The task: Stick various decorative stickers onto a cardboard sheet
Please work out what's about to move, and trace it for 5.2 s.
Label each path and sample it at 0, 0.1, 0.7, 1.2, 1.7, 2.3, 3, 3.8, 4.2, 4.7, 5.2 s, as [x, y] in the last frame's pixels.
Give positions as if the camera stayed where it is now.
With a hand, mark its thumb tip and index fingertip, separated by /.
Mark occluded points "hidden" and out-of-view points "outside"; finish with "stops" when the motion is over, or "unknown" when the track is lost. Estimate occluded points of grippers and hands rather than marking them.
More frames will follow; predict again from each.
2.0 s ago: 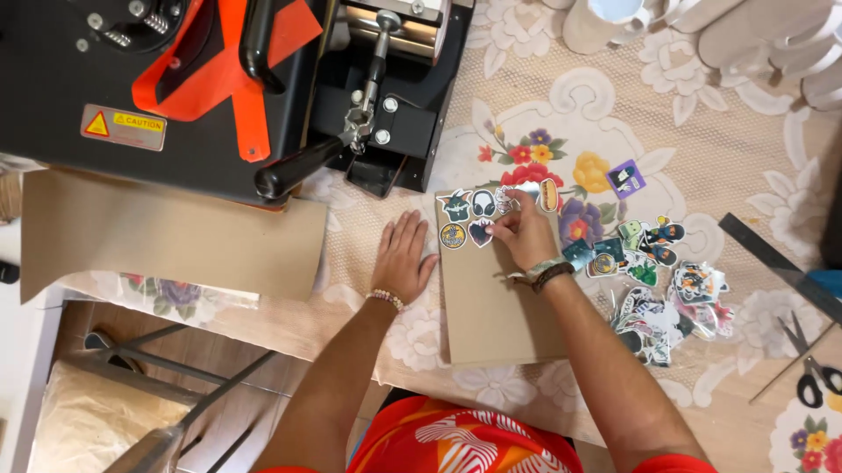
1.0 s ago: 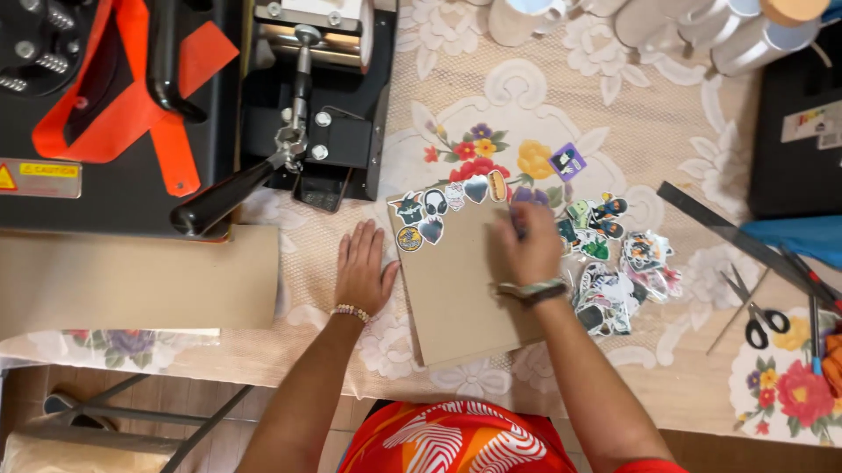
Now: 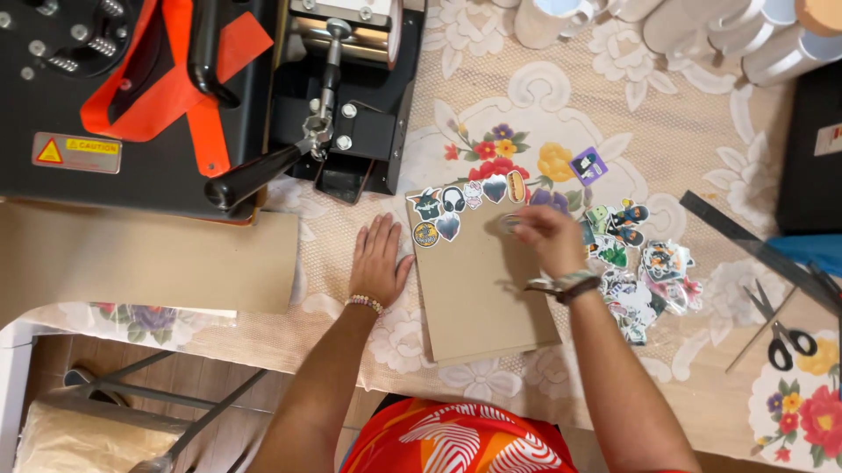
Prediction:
small round yellow and blue sticker: [510, 222] [483, 222] [471, 221] stops
yellow rectangular sticker: hidden hidden hidden hidden hidden hidden [624, 247] [436, 259] stops
right hand: [516, 229]/[518, 211] [491, 223]/[492, 202] [474, 219]/[476, 208] [472, 219]/[473, 202] [550, 201]/[566, 188] [570, 256]/[594, 247] [622, 260]/[636, 258] [446, 261]/[461, 242] [445, 262]/[460, 246] [455, 273]/[470, 269] [590, 243]/[610, 232]

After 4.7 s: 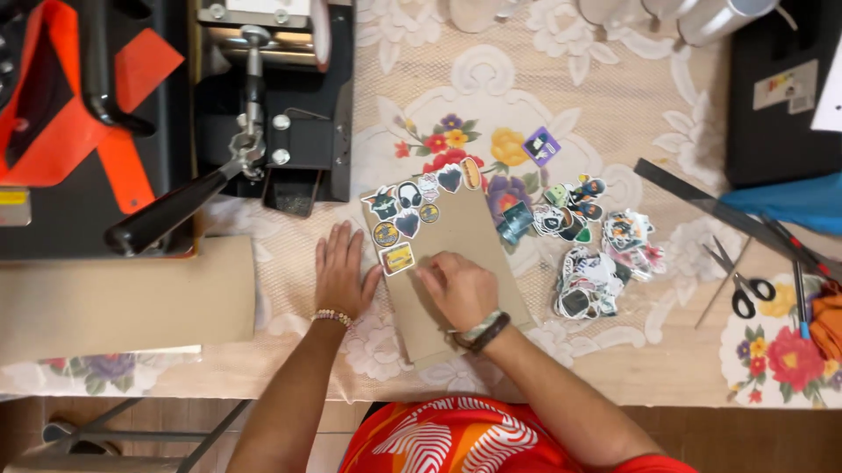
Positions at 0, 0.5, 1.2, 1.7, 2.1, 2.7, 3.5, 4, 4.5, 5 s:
small white and blue sticker: hidden hidden hidden [556, 198] [449, 205] stops
pale green character sticker: hidden hidden [556, 194] [556, 194] [556, 194] [556, 194] [558, 189] [545, 191] [475, 197] [463, 201]
right hand: [419, 275]/[433, 268] [551, 223]/[569, 210] [554, 224]/[565, 211] [567, 199]/[571, 191] [455, 201]/[470, 175] [448, 203]/[455, 182] [554, 198]/[574, 183] [559, 184]/[568, 170] [480, 185]/[476, 160] [465, 187]/[465, 164]

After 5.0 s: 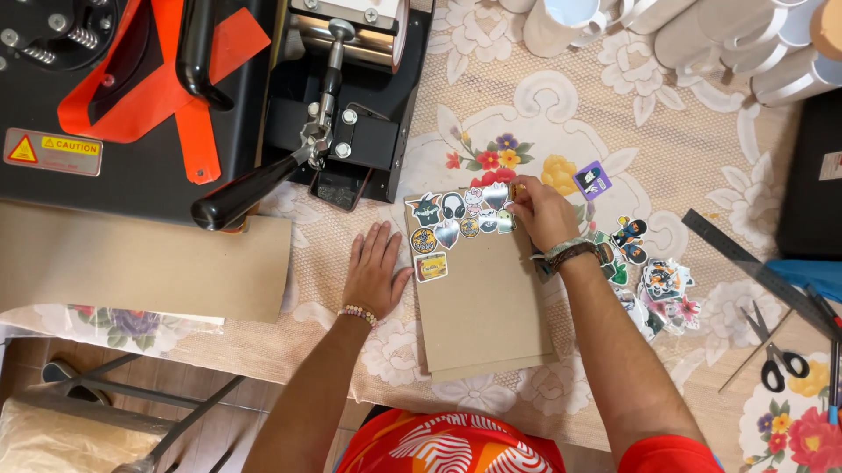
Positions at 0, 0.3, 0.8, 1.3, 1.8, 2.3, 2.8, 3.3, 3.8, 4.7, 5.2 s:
Hello Kitty sticker: hidden hidden hidden [585, 252] [590, 241] [460, 259] stops
orange and black eye sticker: hidden hidden hidden hidden [587, 255] [587, 255] [587, 255] [587, 255] [588, 257] [520, 241] [485, 251]
right hand: [510, 208]/[514, 186] [513, 208]/[512, 191] [548, 194]/[561, 178] [590, 259]/[597, 249] [597, 246]/[602, 242] [463, 258]/[476, 237] [457, 258]/[469, 247] [469, 258]/[481, 247] [589, 264]/[595, 248] [529, 249]/[532, 239] [491, 249]/[499, 226]

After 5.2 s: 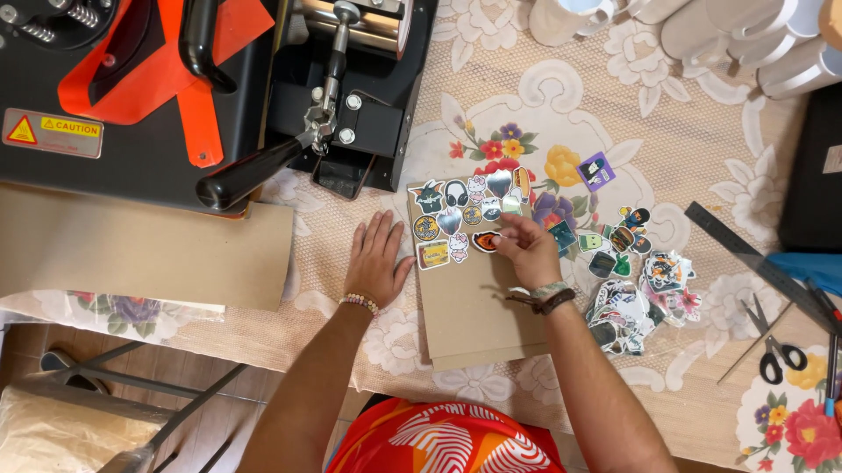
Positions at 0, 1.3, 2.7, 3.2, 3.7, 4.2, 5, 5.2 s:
pale green character sticker: [591, 242] [591, 242] [520, 235] [510, 239] stops
burger sticker: [621, 239] [621, 239] [621, 239] [621, 239] [621, 239] [621, 239] [584, 227] [488, 249]
right hand: [493, 240]/[501, 216] [615, 257]/[628, 249] [528, 231]/[545, 203] [516, 233]/[539, 209] [510, 234]/[531, 209] [525, 230]/[546, 221] [585, 233]/[596, 224] [494, 249]/[496, 229]

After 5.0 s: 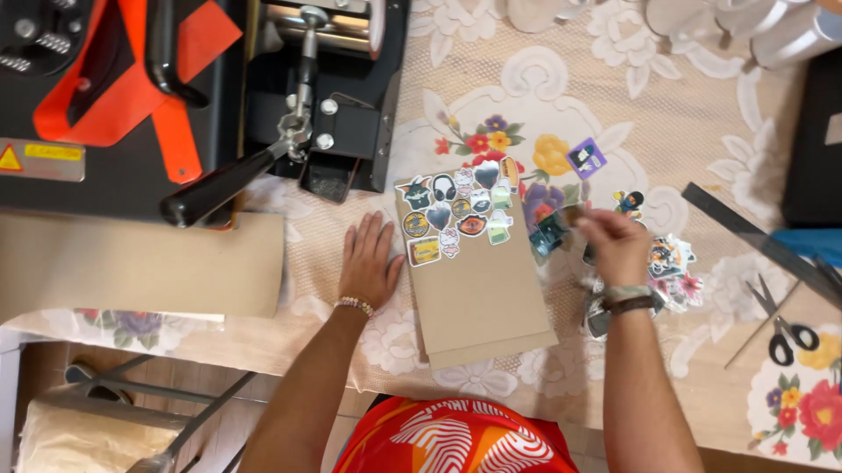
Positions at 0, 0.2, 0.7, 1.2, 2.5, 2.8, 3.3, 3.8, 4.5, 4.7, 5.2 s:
burger sticker: [574, 215] [476, 244] [430, 281] [421, 279] [428, 265] stops
blue-suited cartoon figure sticker: [630, 201] [630, 201] [630, 201] [630, 201] [630, 201] [627, 199] [466, 265] [453, 267] [452, 260] stops
left hand: [406, 255]/[392, 223] [406, 255]/[393, 223] [404, 255]/[392, 223] [401, 253]/[393, 223] [402, 252]/[392, 221] [404, 251]/[393, 220] [404, 252]/[393, 222] [403, 252]/[392, 221] [401, 252]/[392, 223] [402, 253]/[393, 222] [382, 274]/[381, 266]
right hand: [576, 222]/[586, 211] [483, 244]/[484, 223] [439, 280]/[440, 254] [430, 276]/[426, 242] [615, 221]/[631, 215] [619, 210]/[646, 197] [470, 264]/[480, 239] [454, 267]/[463, 234] [501, 260]/[532, 236] [601, 286]/[624, 269] [559, 311]/[572, 297]

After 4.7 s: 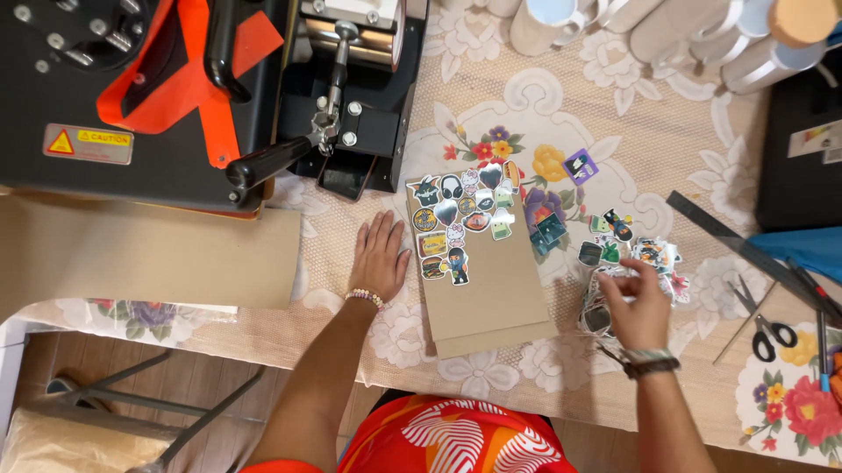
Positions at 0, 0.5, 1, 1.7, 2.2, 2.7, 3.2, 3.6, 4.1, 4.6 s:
brown cardboard sheet: [480, 260] [480, 260] [469, 262] [482, 243] [469, 255] [484, 249] [481, 250] [479, 254] stops
left hand: [411, 250]/[403, 222] [393, 270]/[390, 264] [450, 307]/[434, 293] [427, 284]/[423, 256] [422, 292]/[417, 265] [454, 302]/[420, 260] [458, 321]/[433, 263] [454, 323]/[431, 269] [453, 323]/[433, 273] [428, 294]/[415, 266]
right hand: [597, 279]/[617, 264] [559, 305]/[570, 294] [516, 298]/[530, 285] [512, 303]/[523, 286] [506, 309]/[513, 292] [529, 305]/[540, 275] [506, 300]/[530, 263] [499, 306]/[523, 269] [520, 294]/[546, 267] [520, 291]/[526, 277]

